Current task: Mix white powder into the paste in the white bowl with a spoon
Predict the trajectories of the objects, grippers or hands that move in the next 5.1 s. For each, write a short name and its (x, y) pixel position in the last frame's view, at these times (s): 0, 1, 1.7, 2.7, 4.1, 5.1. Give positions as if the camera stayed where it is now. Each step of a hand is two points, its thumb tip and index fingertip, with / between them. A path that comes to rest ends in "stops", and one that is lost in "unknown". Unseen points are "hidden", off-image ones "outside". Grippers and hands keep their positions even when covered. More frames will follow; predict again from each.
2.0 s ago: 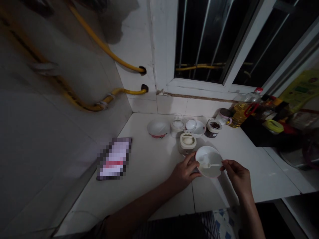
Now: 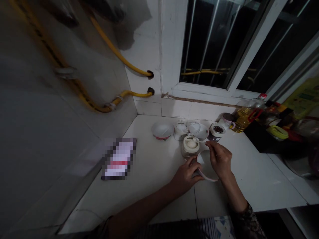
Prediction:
white bowl with red pattern: (208, 165) (215, 170) (215, 169) (212, 167) (210, 166) (214, 171)
small white plastic spoon: (200, 142) (217, 169) (217, 169) (208, 144) (201, 144) (213, 164)
right hand: (210, 146)/(206, 145) (229, 171)/(225, 169) (227, 169)/(226, 171) (219, 145)/(217, 145) (212, 146)/(209, 145) (224, 172)/(218, 167)

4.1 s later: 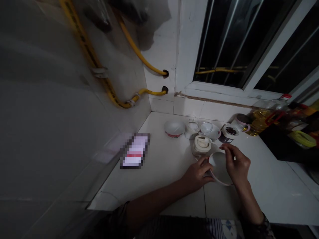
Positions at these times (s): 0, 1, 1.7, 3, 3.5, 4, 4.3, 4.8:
white bowl with red pattern: (220, 168) (226, 173) (227, 174) (225, 171) (225, 172) (223, 169) (218, 169) (224, 169)
small white plastic spoon: (212, 144) (225, 166) (231, 176) (230, 177) (230, 175) (224, 149) (210, 143) (232, 162)
right hand: (224, 147)/(221, 146) (236, 175)/(230, 169) (245, 185)/(239, 179) (241, 177)/(238, 177) (243, 177)/(241, 176) (236, 152)/(234, 151) (221, 151)/(213, 147) (243, 164)/(239, 162)

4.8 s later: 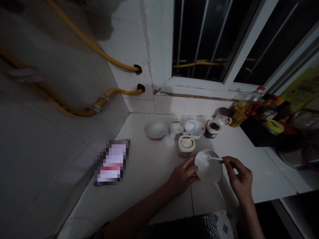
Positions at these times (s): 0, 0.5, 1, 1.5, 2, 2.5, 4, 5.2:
white bowl with red pattern: (208, 166) (210, 169) (210, 169) (210, 169) (210, 170) (209, 169) (200, 164) (209, 169)
small white plastic spoon: (214, 159) (213, 166) (218, 162) (217, 163) (218, 175) (211, 176) (191, 145) (208, 172)
right hand: (224, 160)/(221, 159) (226, 173)/(218, 169) (228, 174)/(222, 168) (230, 177)/(220, 169) (227, 188)/(221, 182) (221, 177)/(218, 177) (203, 153)/(195, 149) (217, 172)/(214, 173)

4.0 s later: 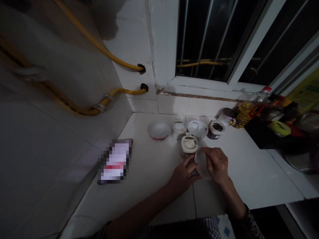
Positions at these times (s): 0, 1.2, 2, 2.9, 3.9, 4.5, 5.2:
white bowl with red pattern: (204, 165) (213, 171) (210, 166) (205, 168) (211, 169) (213, 171) (213, 171)
small white plastic spoon: (195, 146) (212, 174) (214, 166) (197, 146) (212, 160) (214, 168) (217, 177)
left hand: (200, 177)/(199, 170) (202, 179)/(202, 175) (202, 178)/(200, 173) (202, 178)/(201, 171) (204, 179)/(201, 174) (203, 181)/(201, 176) (202, 179)/(202, 176)
right hand: (208, 154)/(200, 151) (221, 174)/(218, 176) (225, 170)/(222, 168) (210, 156)/(200, 150) (223, 170)/(216, 165) (228, 178)/(220, 172) (228, 177)/(224, 177)

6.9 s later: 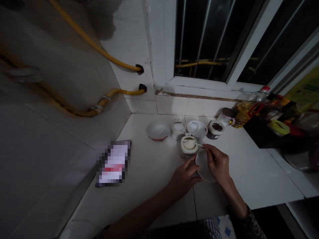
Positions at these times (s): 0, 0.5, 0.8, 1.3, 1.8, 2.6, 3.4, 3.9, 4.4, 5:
white bowl with red pattern: (205, 167) (206, 166) (211, 167) (213, 171) (215, 173) stops
small white plastic spoon: (197, 145) (198, 146) (217, 161) (213, 181) (219, 183) (216, 183) (221, 186) (222, 165) (222, 183) (213, 173)
left hand: (201, 179)/(200, 172) (201, 178)/(199, 172) (203, 179)/(200, 174) (204, 181)/(202, 176) (203, 181)/(202, 178) (203, 182)/(202, 179) (203, 181)/(202, 179) (204, 182)/(202, 179) (202, 180)/(203, 178) (199, 180)/(204, 177)
right hand: (207, 150)/(202, 146) (212, 155)/(205, 150) (229, 169)/(227, 164) (227, 192)/(218, 186) (229, 189)/(225, 185) (234, 190)/(226, 186) (237, 194)/(226, 189) (234, 180)/(226, 172) (234, 189)/(229, 184) (225, 185)/(219, 179)

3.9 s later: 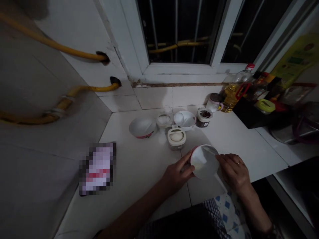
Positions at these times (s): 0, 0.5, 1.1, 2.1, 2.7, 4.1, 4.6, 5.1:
white bowl with red pattern: (204, 162) (205, 161) (205, 162) (202, 158) (199, 155) (199, 153) (204, 160) (204, 159)
small white plastic spoon: (210, 152) (212, 169) (201, 162) (206, 160) (192, 134) (202, 144) (203, 156) (202, 165)
left hand: (195, 171)/(193, 168) (193, 169)/(193, 167) (190, 170)/(194, 166) (194, 169)/(190, 166) (193, 168)/(189, 162) (191, 166)/(189, 161) (193, 171)/(192, 169) (191, 168)/(194, 165)
right hand: (223, 165)/(215, 158) (223, 173)/(218, 169) (214, 171)/(207, 167) (218, 161)/(216, 160) (203, 135)/(201, 135) (212, 144)/(211, 144) (217, 163)/(208, 160) (216, 169)/(209, 166)

